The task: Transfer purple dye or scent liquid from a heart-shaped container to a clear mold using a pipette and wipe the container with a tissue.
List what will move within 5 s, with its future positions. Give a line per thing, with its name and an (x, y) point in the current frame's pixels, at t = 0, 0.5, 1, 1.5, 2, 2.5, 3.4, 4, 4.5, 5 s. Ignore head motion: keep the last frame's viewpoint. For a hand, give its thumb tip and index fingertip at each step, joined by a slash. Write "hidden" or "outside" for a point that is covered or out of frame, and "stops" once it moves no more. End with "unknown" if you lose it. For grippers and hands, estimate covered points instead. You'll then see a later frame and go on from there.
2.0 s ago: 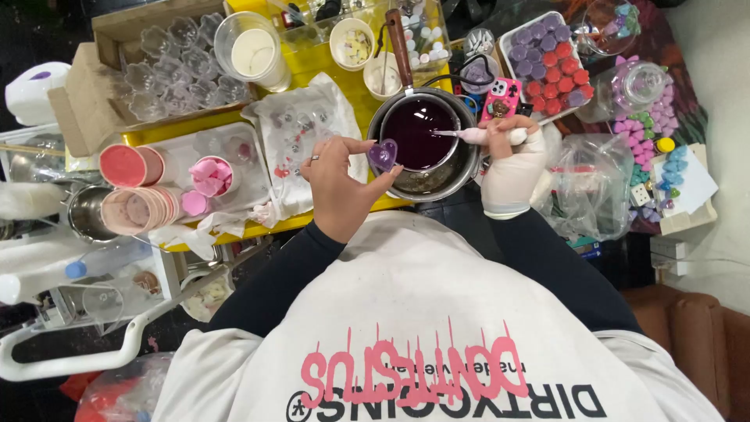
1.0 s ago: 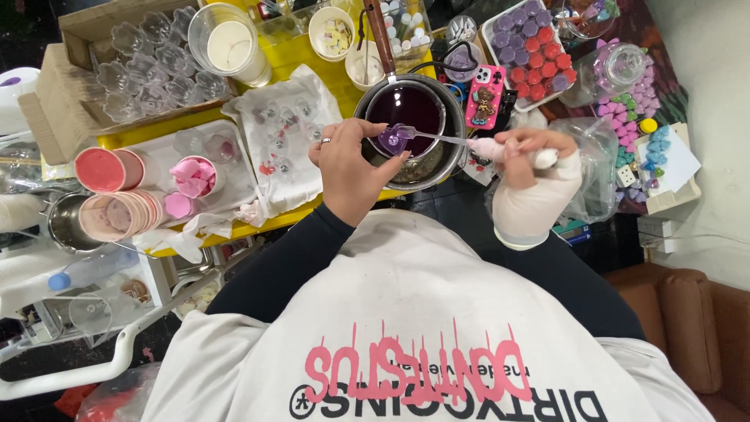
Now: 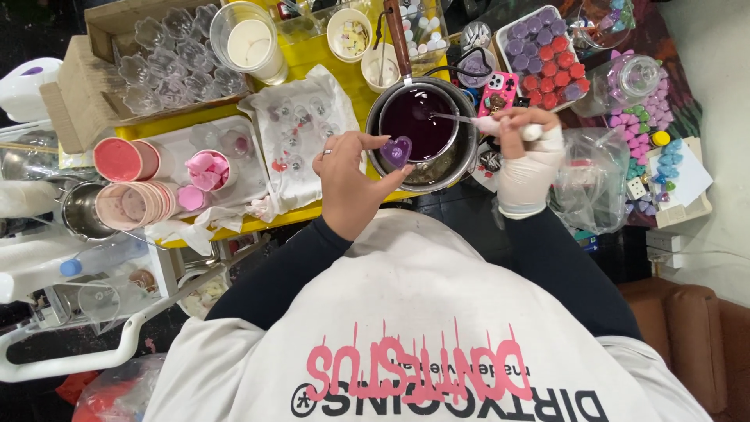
clear heart-shaped mold: (397, 150) (386, 150) (406, 138) (405, 137) (399, 142) (391, 148) (406, 136) (396, 135) (382, 144) (401, 143)
long metal spoon with wrapped handle: (475, 122) (469, 121) (488, 131) (469, 161) (486, 123) (466, 125) (476, 156) (484, 125) (465, 124) (488, 139)
left hand: (407, 171)/(383, 147) (397, 169)/(373, 144) (416, 156)/(393, 134) (418, 156)/(393, 132) (409, 159)/(385, 138) (402, 165)/(378, 145) (418, 154)/(394, 130) (407, 155)/(382, 134) (394, 159)/(368, 142) (413, 160)/(390, 138)
right hand: (506, 122)/(518, 120) (510, 110)/(519, 106) (531, 124)/(547, 121) (492, 177)/(509, 182) (517, 126)/(532, 122) (505, 114)/(514, 114) (510, 169)/(523, 171) (520, 125)/(533, 121) (503, 111)/(512, 110) (532, 133)/(548, 130)

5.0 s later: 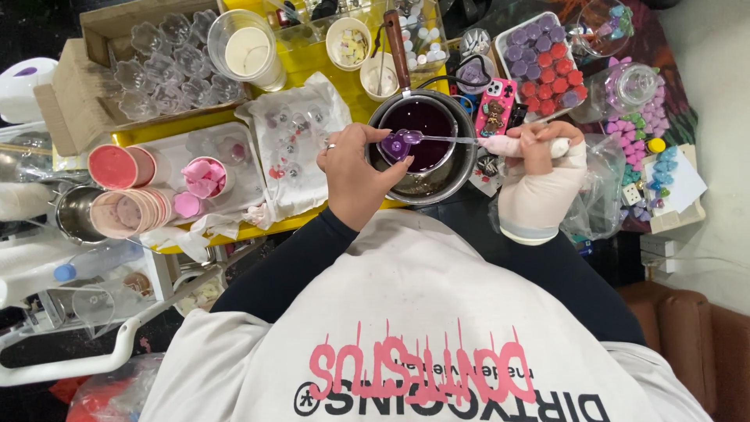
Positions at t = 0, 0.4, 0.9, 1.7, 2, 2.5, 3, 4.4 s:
clear heart-shaped mold: (396, 145) (401, 146) (398, 147) (389, 152) (404, 145) (411, 147) (399, 149) (412, 142)
long metal spoon with wrapped handle: (483, 142) (473, 161) (489, 139) (475, 127) (493, 138) (474, 172) (497, 131) (489, 145)
left hand: (408, 163)/(385, 141) (412, 163)/(389, 141) (409, 166)/(386, 144) (401, 169)/(376, 148) (415, 164)/(392, 142) (423, 166)/(400, 144) (409, 167)/(385, 147) (423, 160)/(399, 140)
right hand: (528, 136)/(543, 134) (507, 171)/(522, 178) (535, 140)/(550, 137) (518, 118)/(529, 116) (542, 126)/(556, 126) (498, 194)/(513, 197) (537, 132)/(550, 129) (530, 143)/(546, 145)

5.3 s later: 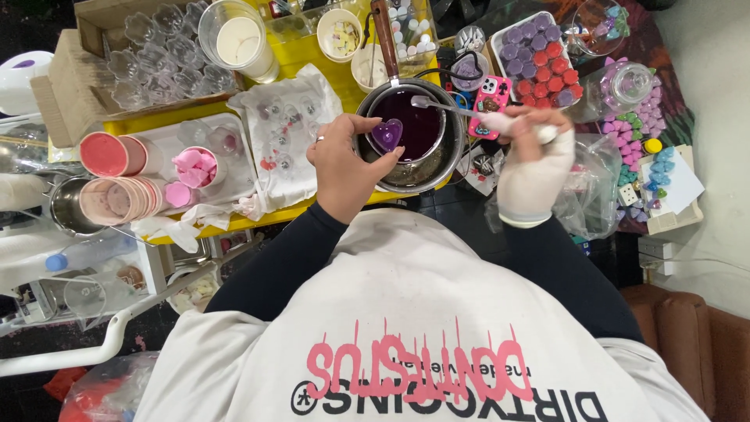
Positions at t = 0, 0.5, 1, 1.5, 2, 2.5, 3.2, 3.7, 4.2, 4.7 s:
clear heart-shaped mold: (388, 134) (365, 129) (362, 132) (360, 133) (356, 135) stops
long metal spoon with wrapped handle: (480, 116) (428, 150) (428, 165) (445, 175) (452, 142) (443, 156) (474, 153) (460, 149) (444, 147) (433, 144)
left hand: (398, 154)/(376, 128) (374, 148)/(353, 121) (371, 152)/(350, 126) (370, 152)/(348, 127) (366, 153)/(344, 130) stops
right hand: (522, 119)/(532, 113) (441, 185)/(429, 181) (444, 195)/(434, 196) (467, 202)/(457, 207) (485, 150)/(493, 148) (458, 165)/(472, 168) (493, 166)/(512, 167) (464, 157)/(471, 149) (449, 143)/(460, 139) (433, 140)/(439, 129)

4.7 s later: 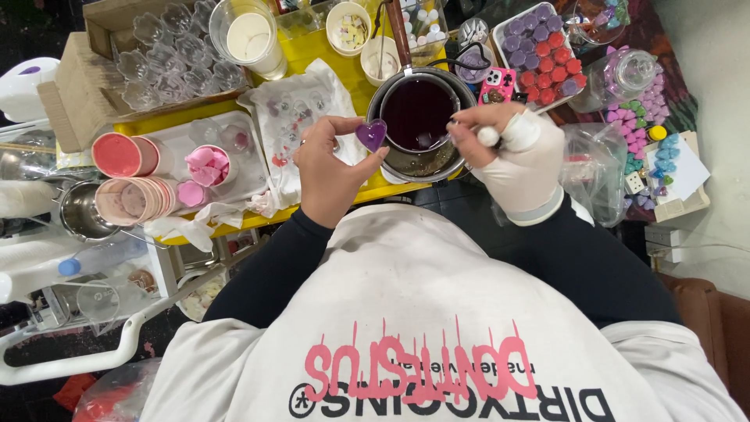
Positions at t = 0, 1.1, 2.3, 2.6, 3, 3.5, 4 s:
clear heart-shaped mold: (371, 135) (379, 132) (405, 127) (409, 127) (408, 125) (400, 121) (380, 123)
long metal spoon with wrapped handle: (456, 136) (472, 121) (488, 120) (496, 125) (476, 144) (503, 116) (461, 120)
left hand: (383, 153)/(360, 129) (388, 149)/(366, 127) (416, 145)/(395, 120) (418, 146)/(397, 122) (418, 145)/(395, 118) (410, 141)/(388, 115) (390, 143)/(369, 118)
right hand: (456, 131)/(461, 121) (501, 140)/(509, 132) (552, 106)/(548, 105) (556, 127)/(558, 123) (504, 175)/(515, 176) (562, 128)/(571, 121) (491, 115)/(491, 114)

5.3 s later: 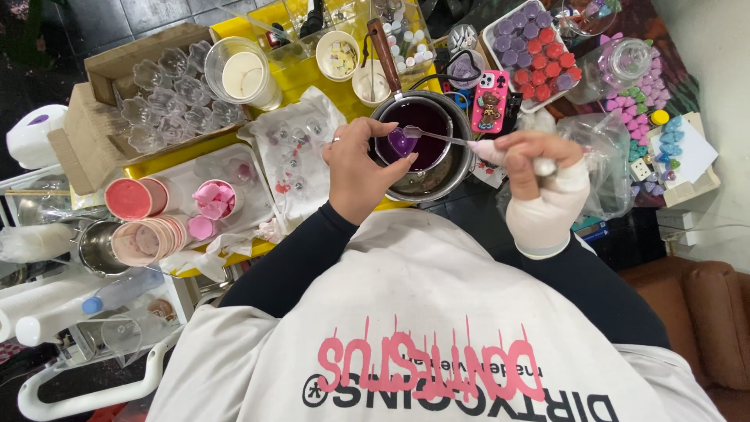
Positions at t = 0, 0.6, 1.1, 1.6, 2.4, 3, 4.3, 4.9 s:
clear heart-shaped mold: (402, 141) (394, 142) (373, 149) (387, 149) (412, 144) (407, 145) (392, 154) (413, 149)
long metal spoon with wrapped handle: (475, 145) (505, 122) (456, 127) (479, 121) (482, 152) (486, 150) (481, 129) (483, 155)
left hand: (411, 160)/(391, 135) (404, 160)/(383, 136) (386, 167)/(361, 146) (396, 168)/(375, 144) (422, 162)/(402, 136) (417, 163)/(397, 138) (402, 172)/(380, 151) (422, 168)/(402, 144)
right hand: (515, 160)/(525, 148) (562, 125)/(568, 120) (498, 110)/(491, 113) (536, 105)/(533, 102) (525, 171)/(536, 162) (529, 164)/(544, 161) (541, 111)/(535, 110) (528, 168)/(537, 158)

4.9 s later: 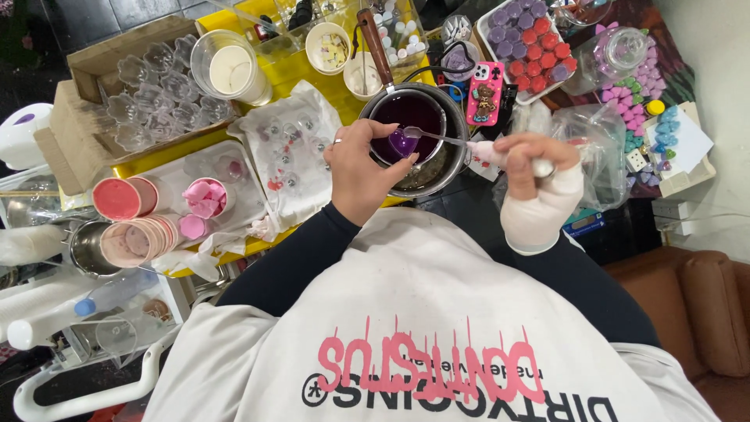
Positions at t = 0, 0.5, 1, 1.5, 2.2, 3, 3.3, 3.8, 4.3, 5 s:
clear heart-shaped mold: (403, 141) (402, 141) (387, 147) (376, 150) (403, 142) (399, 142) (393, 143) (374, 148) (387, 144) (403, 140)
long metal spoon with wrapped handle: (472, 145) (473, 149) (464, 122) (463, 115) (483, 136) (466, 153) (497, 127) (445, 129) (473, 119) (471, 150)
left hand: (412, 160)/(392, 135) (410, 161)/(390, 135) (397, 165)/(375, 144) (388, 168)/(364, 145) (413, 160)/(390, 136) (407, 162)/(387, 137) (401, 161)/(380, 139) (385, 165)/(361, 144) (397, 163)/(375, 141) (412, 161)/(390, 135)
right hand: (517, 158)/(527, 148) (517, 165)/(527, 156) (497, 108)/(499, 106) (516, 94)/(511, 93) (542, 125)/(544, 120) (506, 166)/(521, 158) (564, 121)/(563, 117) (489, 112)/(487, 110) (533, 101)/(529, 98) (511, 169)/(523, 162)

